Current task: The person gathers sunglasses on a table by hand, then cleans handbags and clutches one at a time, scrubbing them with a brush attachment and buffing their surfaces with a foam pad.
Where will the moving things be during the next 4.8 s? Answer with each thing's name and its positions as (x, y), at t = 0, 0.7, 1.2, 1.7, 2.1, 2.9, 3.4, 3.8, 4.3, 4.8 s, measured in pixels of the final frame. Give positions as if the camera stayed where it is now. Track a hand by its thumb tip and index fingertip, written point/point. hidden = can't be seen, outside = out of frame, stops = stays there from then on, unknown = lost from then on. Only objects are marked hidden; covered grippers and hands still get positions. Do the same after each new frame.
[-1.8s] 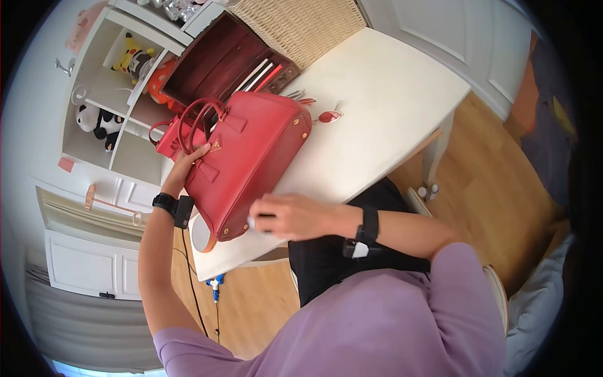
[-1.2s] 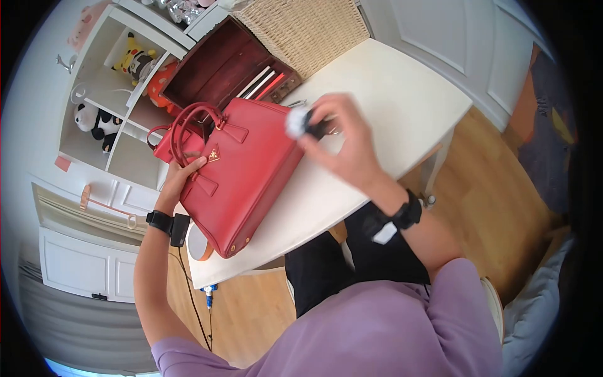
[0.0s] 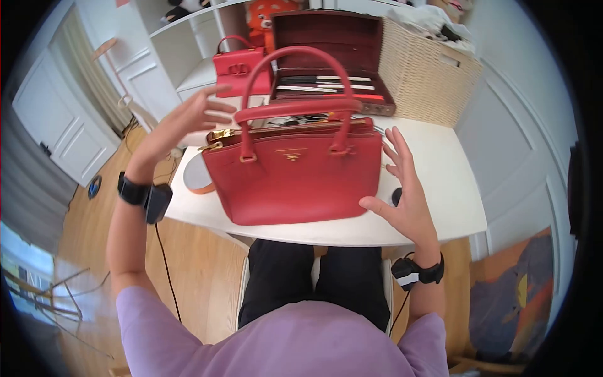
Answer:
large red leather handbag: (294, 172) (294, 172) (294, 172) (284, 170) (280, 169) (271, 173) (275, 176) (279, 174) (281, 172) (267, 168)
round orange and gray foam pad: (200, 174) (147, 140) (328, 212) (238, 225) (231, 223) (267, 202) (286, 254) (329, 238) (285, 231) (283, 194)
left hand: (213, 105)/(228, 89) (132, 153)/(125, 141) (245, 130)/(229, 94) (254, 108)/(258, 122) (253, 109)/(263, 114) (256, 110)/(269, 111) (253, 114)/(262, 120) (254, 111)/(258, 121) (251, 111)/(252, 126) (250, 109)/(248, 130)
right hand: (356, 206)/(393, 131) (373, 207)/(400, 165) (336, 225)/(343, 189) (259, 242)/(236, 233) (248, 243)/(222, 233) (286, 216)/(255, 204) (309, 251)/(276, 249) (343, 249)/(317, 234) (307, 243)/(275, 234) (302, 204)/(273, 184)

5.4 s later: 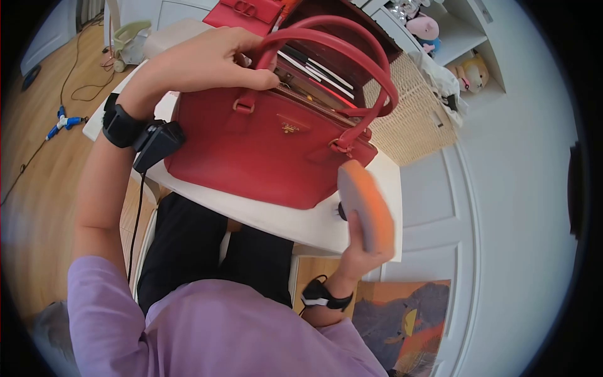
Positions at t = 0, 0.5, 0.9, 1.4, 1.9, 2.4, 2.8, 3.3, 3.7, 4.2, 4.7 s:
large red leather handbag: (269, 146) (287, 158) (293, 163) (279, 173) (237, 172) (218, 203) (220, 199) (216, 192) (252, 194) (271, 194) (285, 188)
round orange and gray foam pad: (366, 210) (394, 207) (445, 160) (345, 118) (317, 123) (270, 109) (128, 171) (194, 92) (358, 156) (393, 226) (388, 210)
left hand: (269, 83)/(252, 78) (251, 102)/(261, 77) (250, 119)/(271, 52) (232, 186)/(240, 189) (213, 218)/(229, 237) (220, 281)/(224, 314) (233, 284)/(236, 322) (224, 286)/(228, 318) (214, 298)/(213, 297) (192, 226)/(201, 202) (244, 185)/(251, 119)
right hand: (354, 212)/(373, 198) (389, 209)/(399, 199) (450, 172)/(464, 157) (384, 118)/(379, 83) (326, 133)/(301, 78) (269, 100)/(256, 84) (148, 134)/(104, 138) (219, 88)/(202, 86) (369, 156)/(353, 133) (407, 235)/(393, 217) (377, 232)/(403, 203)

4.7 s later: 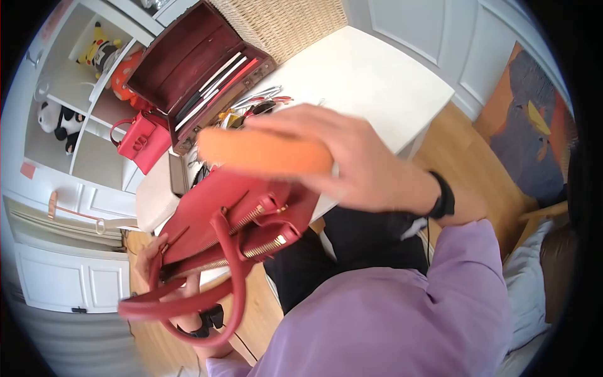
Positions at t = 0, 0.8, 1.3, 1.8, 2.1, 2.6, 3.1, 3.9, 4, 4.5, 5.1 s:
large red leather handbag: (231, 221) (152, 234) (130, 257) (133, 250) (160, 236) (217, 203) (224, 194) (200, 210) (202, 212) (209, 207) (204, 211)
round orange and gray foam pad: (265, 156) (228, 137) (146, 213) (157, 216) (163, 201) (287, 162) (317, 135) (245, 165) (232, 167) (143, 172) (132, 220)
left hand: (199, 260)/(156, 244) (144, 290)/(127, 291) (141, 298)/(136, 288) (146, 297)/(138, 290) (153, 280)/(136, 275) (166, 251)/(150, 243) (171, 222)/(153, 206) (122, 207)/(107, 187) (114, 203)/(105, 182) (124, 179)/(124, 157) (126, 199)/(131, 180)
right hand: (305, 168)/(260, 132) (248, 176)/(235, 132) (170, 236)/(150, 192) (177, 239)/(160, 209) (212, 208)/(160, 186) (307, 165)/(277, 145) (327, 148)/(311, 116) (264, 161)/(218, 143) (254, 165)/(210, 141) (147, 189)/(138, 141) (146, 221)/(129, 210)

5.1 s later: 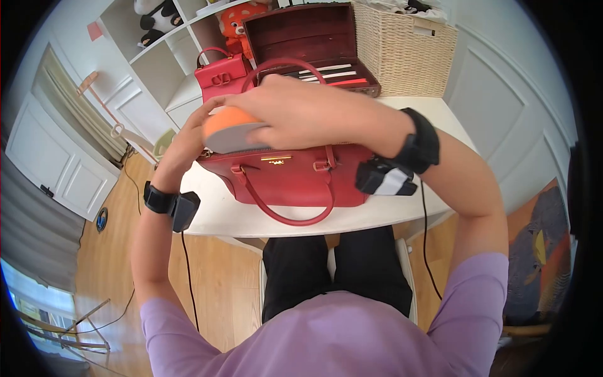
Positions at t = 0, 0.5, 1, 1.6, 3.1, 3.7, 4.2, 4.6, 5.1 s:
large red leather handbag: (287, 170) (311, 169) (321, 155) (318, 147) (215, 133) (229, 139) (260, 139) (288, 180) (265, 189)
round orange and gray foam pad: (236, 130) (367, 109) (348, 212) (382, 227) (285, 210) (347, 131) (360, 205) (284, 243) (286, 246)
left hand: (222, 111)/(232, 99) (266, 142)/(270, 107) (276, 147)/(272, 112) (270, 147)/(268, 113) (167, 152)/(185, 140) (194, 152)/(188, 143) (212, 127)/(202, 117) (283, 164)/(278, 129) (219, 193)/(195, 153)
right hand: (256, 140)/(236, 120) (400, 118)/(366, 93) (351, 230)/(343, 209) (372, 241)/(396, 225) (289, 211)/(277, 189) (337, 166)/(346, 120) (364, 227)/(357, 194) (308, 250)/(280, 233) (303, 249)/(274, 230)

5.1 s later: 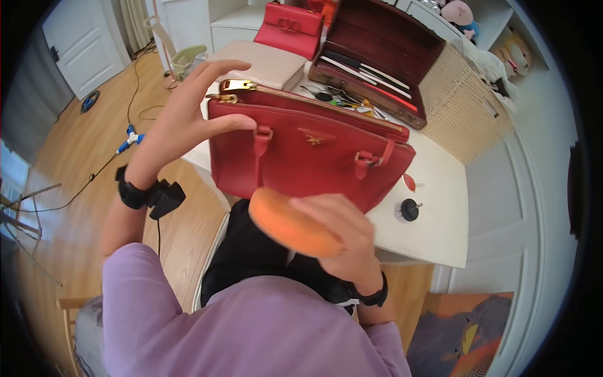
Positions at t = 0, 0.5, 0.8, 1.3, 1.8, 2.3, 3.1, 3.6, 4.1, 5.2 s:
large red leather handbag: (306, 156) (301, 146) (296, 148) (282, 156) (279, 156) (279, 178) (255, 228) (258, 211) (299, 161) (307, 138)
round orange and gray foam pad: (296, 224) (247, 198) (227, 205) (226, 108) (170, 100) (174, 114) (223, 125) (378, 138) (420, 105) (455, 157)
left hand: (253, 131)/(251, 74) (231, 135)/(231, 99) (232, 145)/(232, 102) (242, 173)/(229, 113) (237, 175)/(227, 123) (236, 180)/(227, 138) (219, 196)/(217, 186) (197, 167)/(196, 155) (233, 157)/(226, 130) (247, 87)/(243, 63)
right hand: (308, 235)/(296, 203) (264, 221)/(233, 204) (254, 215)/(217, 202) (247, 120)/(217, 77) (177, 100)/(160, 89) (173, 116)/(173, 101) (223, 125)/(226, 115) (380, 139)/(369, 125) (426, 120)/(424, 92) (437, 178)/(460, 155)

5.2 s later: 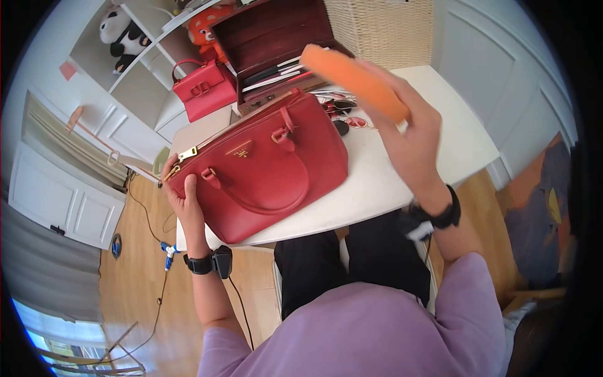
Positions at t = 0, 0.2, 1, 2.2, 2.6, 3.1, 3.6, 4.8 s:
large red leather handbag: (262, 170) (262, 170) (257, 169) (237, 185) (237, 184) (250, 175) (245, 175) (255, 164)
round orange and gray foam pad: (355, 85) (349, 137) (349, 164) (204, 223) (251, 235) (290, 255) (277, 214) (302, 194)
left hand: (190, 174)/(176, 159) (186, 186)/(173, 171) (182, 186)/(172, 174) (130, 178)/(182, 178) (190, 213)/(182, 180) (222, 196)/(234, 147) (199, 155)/(179, 112) (213, 130)/(204, 148)
right hand: (361, 117)/(355, 80) (352, 152)/(353, 126) (352, 194)/(354, 150) (223, 251)/(212, 244) (270, 261)/(249, 262) (318, 253)/(277, 256) (310, 215)/(267, 227) (323, 200)/(295, 188)

